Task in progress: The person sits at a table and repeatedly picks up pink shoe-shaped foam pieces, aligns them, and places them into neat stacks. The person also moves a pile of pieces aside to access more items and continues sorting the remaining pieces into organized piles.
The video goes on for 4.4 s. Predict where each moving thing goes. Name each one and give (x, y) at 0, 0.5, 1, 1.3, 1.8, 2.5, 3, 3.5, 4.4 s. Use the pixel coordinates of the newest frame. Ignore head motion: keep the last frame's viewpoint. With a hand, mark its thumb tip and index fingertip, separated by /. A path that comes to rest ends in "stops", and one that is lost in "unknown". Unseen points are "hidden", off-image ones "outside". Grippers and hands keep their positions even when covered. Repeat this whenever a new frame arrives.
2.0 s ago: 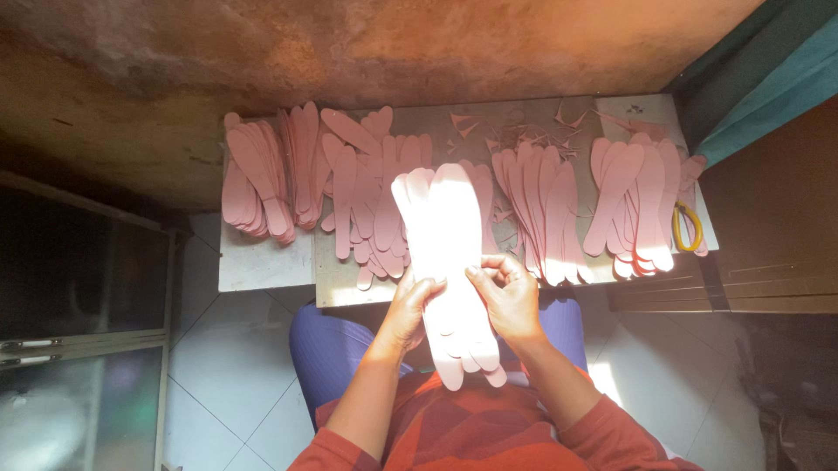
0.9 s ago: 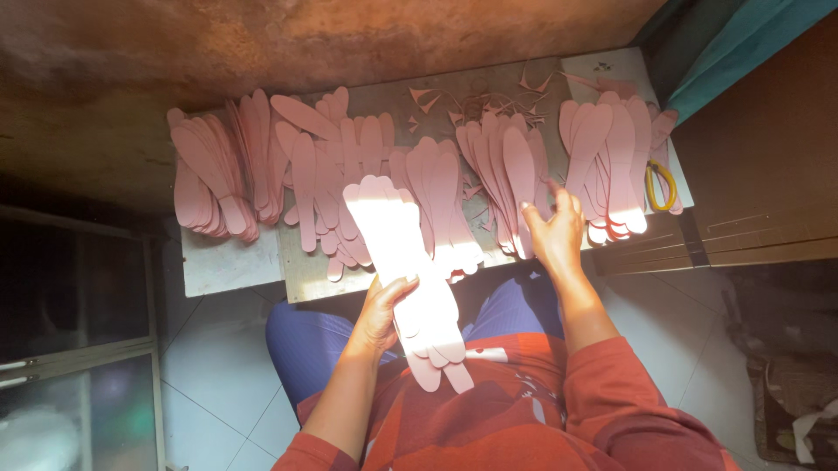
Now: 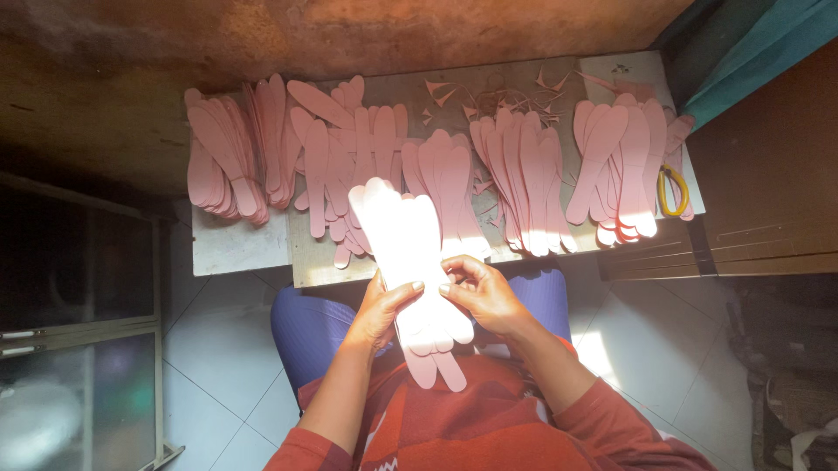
stack of pink foam insoles: (412, 277) (390, 281) (406, 281) (404, 278) (417, 279) (434, 293) (412, 282) (415, 254) (397, 280)
pink foam insole: (435, 271) (432, 232) (428, 187) stops
small bunch of pink foam insoles: hidden hidden hidden hidden (440, 261) (408, 280) (468, 238) (456, 236) (436, 235)
left hand: (419, 284)/(414, 256) (398, 286)/(395, 260) (413, 284)/(408, 255) (407, 277)/(405, 252) (378, 265)/(415, 255) (436, 286)/(436, 257) (417, 280)/(419, 260) (422, 256)/(419, 236) (399, 279)/(405, 259)
right hand: (442, 291)/(440, 273) (457, 244)/(453, 234) (405, 284)/(393, 268) (407, 294)/(417, 256) (442, 266)/(444, 264) (448, 280)/(427, 262) (494, 254)/(496, 252) (447, 247)/(443, 233) (457, 254)/(438, 210)

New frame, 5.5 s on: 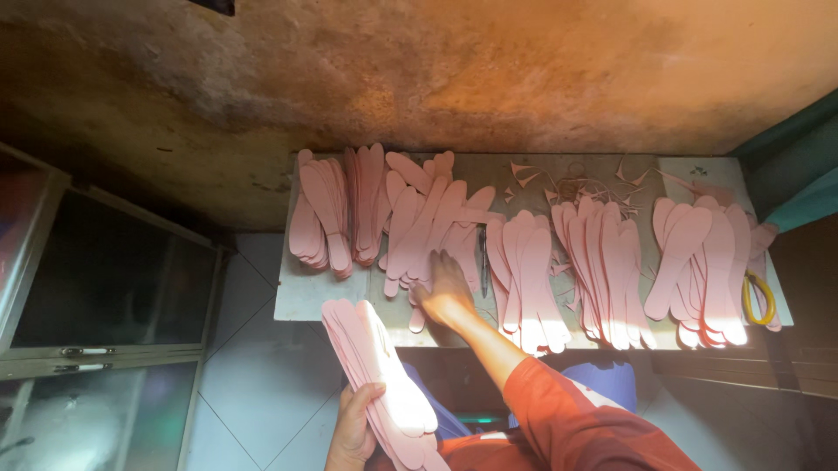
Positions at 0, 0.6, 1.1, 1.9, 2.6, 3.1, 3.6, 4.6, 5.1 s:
stack of pink foam insoles: (382, 386) (408, 371) (402, 371) (412, 362) (426, 366) (442, 359) (434, 358) (459, 295) (426, 350)
small bunch of pink foam insoles: (439, 238) (422, 226) stops
pink foam insole: hidden (468, 210) (491, 190) (463, 288) (439, 368) hidden hidden hidden hidden
left hand: (378, 384)/(385, 362) (406, 378)/(413, 356) (399, 378)/(397, 347) (408, 361)/(399, 322) (426, 362)/(417, 328) (425, 352)/(434, 341) (405, 337)/(426, 327) (461, 303)/(447, 268) (437, 363)/(442, 333)
right hand: (409, 282)/(435, 240) (463, 207)/(461, 199) (477, 184)/(463, 152) (512, 285)/(502, 263) (449, 331)/(420, 328) (433, 352)/(425, 333) (434, 342)/(419, 316) (425, 318)/(427, 290) (404, 298)/(402, 308)

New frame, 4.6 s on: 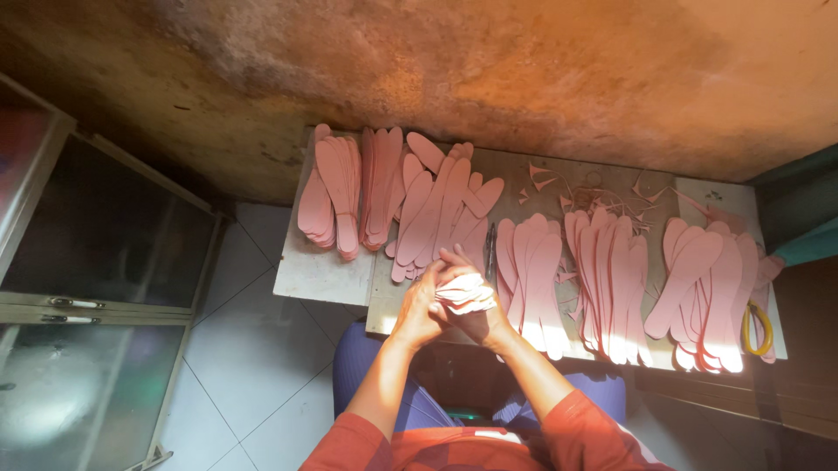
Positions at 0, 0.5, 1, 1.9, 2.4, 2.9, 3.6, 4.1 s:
stack of pink foam insoles: (463, 290) (424, 342) (455, 377) (437, 375) (416, 376) (410, 379) (409, 373) (406, 363)
small bunch of pink foam insoles: hidden hidden (451, 198) (461, 226) (438, 199) (420, 205) (466, 180) (470, 217)
left hand: (464, 299)/(454, 262) (432, 356)/(441, 326) (457, 410)/(479, 373) (443, 392)/(452, 370) (420, 382)/(424, 357) (415, 382)/(419, 361) (408, 372)/(417, 351) (397, 351)/(409, 334)
right hand: (426, 309)/(432, 282) (408, 287)/(404, 297) (425, 226)/(464, 194) (460, 214)/(449, 210) (405, 220)/(439, 200) (410, 228)/(427, 211) (457, 198)/(484, 185) (459, 241)/(491, 221)

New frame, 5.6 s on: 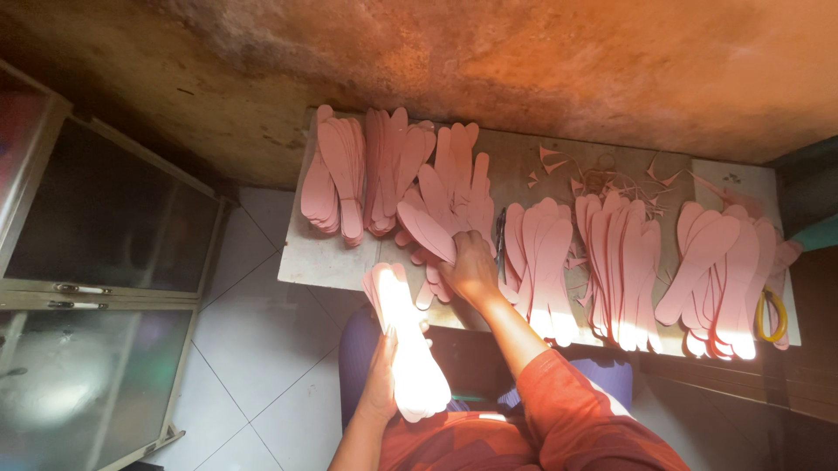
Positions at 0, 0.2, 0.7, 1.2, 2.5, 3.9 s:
stack of pink foam insoles: (406, 343) (410, 340) (409, 342) (412, 344) (437, 379) (411, 366)
small bunch of pink foam insoles: (439, 242) (437, 243) (438, 241) (432, 242) (440, 366) hidden
left hand: (389, 329)/(410, 314) (392, 327)/(412, 312) (392, 331)/(411, 316) (395, 331)/(414, 316) (437, 380)/(454, 375) (402, 354)/(420, 338)
right hand: (443, 264)/(453, 239) (442, 265)/(451, 239) (439, 260)/(456, 237) (430, 267)/(446, 230) (432, 382)/(426, 373) (456, 237)/(448, 235)

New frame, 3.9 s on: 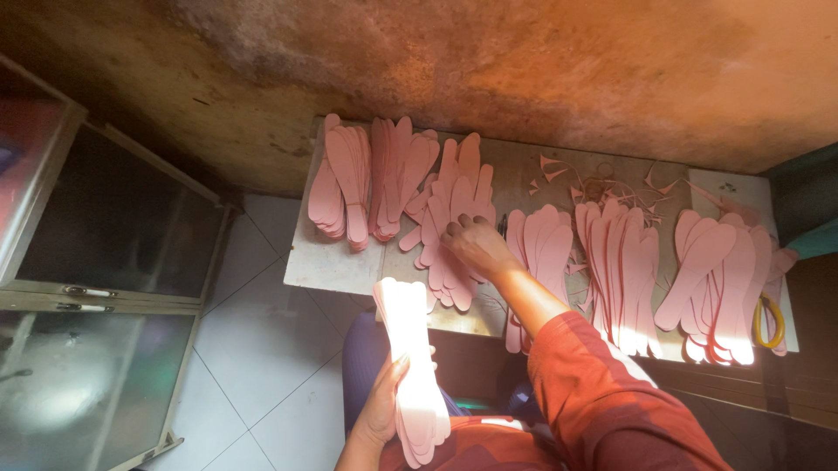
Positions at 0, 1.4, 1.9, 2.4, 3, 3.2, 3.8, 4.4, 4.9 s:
stack of pink foam insoles: (414, 370) (425, 366) (427, 384) (407, 372) (418, 362) (406, 366) (407, 359) (411, 349) (409, 349)
pink foam insole: (458, 242) (444, 311) (424, 365) hidden hidden hidden hidden hidden hidden
small bunch of pink foam insoles: hidden hidden hidden (445, 202) (449, 196) (448, 197) (454, 188) (469, 188) (477, 187)
left hand: (405, 359)/(422, 343) (393, 338)/(438, 337) (439, 395)/(447, 367) (403, 366)/(425, 356) (407, 359)/(433, 353) (394, 363)/(416, 350) (395, 352)/(423, 340) (404, 342)/(418, 335) (403, 334)/(416, 329)
right hand: (458, 243)/(451, 241) (473, 309)/(457, 303) (424, 345)/(418, 325) (460, 211)/(460, 208) (431, 221)/(418, 209) (439, 218)/(425, 199) (417, 223)/(459, 187) (454, 201)/(489, 173) (466, 197)/(487, 180)

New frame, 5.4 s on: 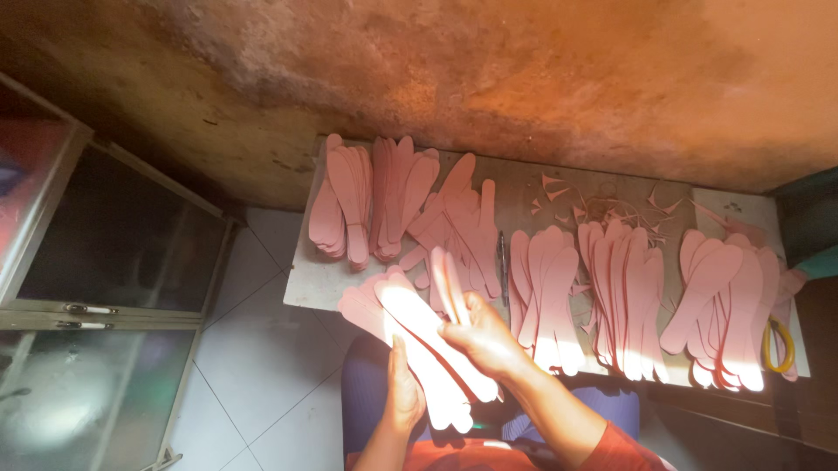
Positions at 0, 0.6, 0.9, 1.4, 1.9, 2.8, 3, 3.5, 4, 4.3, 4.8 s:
stack of pink foam insoles: (419, 351) (426, 350) (430, 352) (435, 366) (438, 392) (416, 391) (413, 385) (401, 366) (409, 328) (412, 329) (434, 365)
small bunch of pink foam insoles: (452, 294) (460, 346) (457, 353) (494, 347) (447, 382) hidden hidden hidden hidden hidden hidden
few pink foam insoles: hidden hidden hidden hidden (483, 230) (467, 229) (464, 235) (471, 255) (422, 336) (421, 366) (445, 369)
left hand: (401, 335)/(419, 321) (415, 336)/(430, 315) (422, 337)/(433, 313) (423, 343)/(436, 330) (395, 350)/(441, 344) (413, 384)/(438, 378) (407, 374)/(431, 366) (395, 353)/(415, 344) (414, 325)/(420, 311) (414, 325)/(429, 317) (399, 333)/(443, 323)
right hand: (442, 326)/(451, 312) (458, 343)/(467, 298) (450, 358)/(459, 311) (491, 341)/(477, 319) (441, 432)/(409, 433) (451, 257)/(470, 225) (464, 248)/(480, 222) (466, 259)/(463, 244) (458, 360)/(455, 343) (451, 383)/(441, 370) (435, 382)/(435, 375)

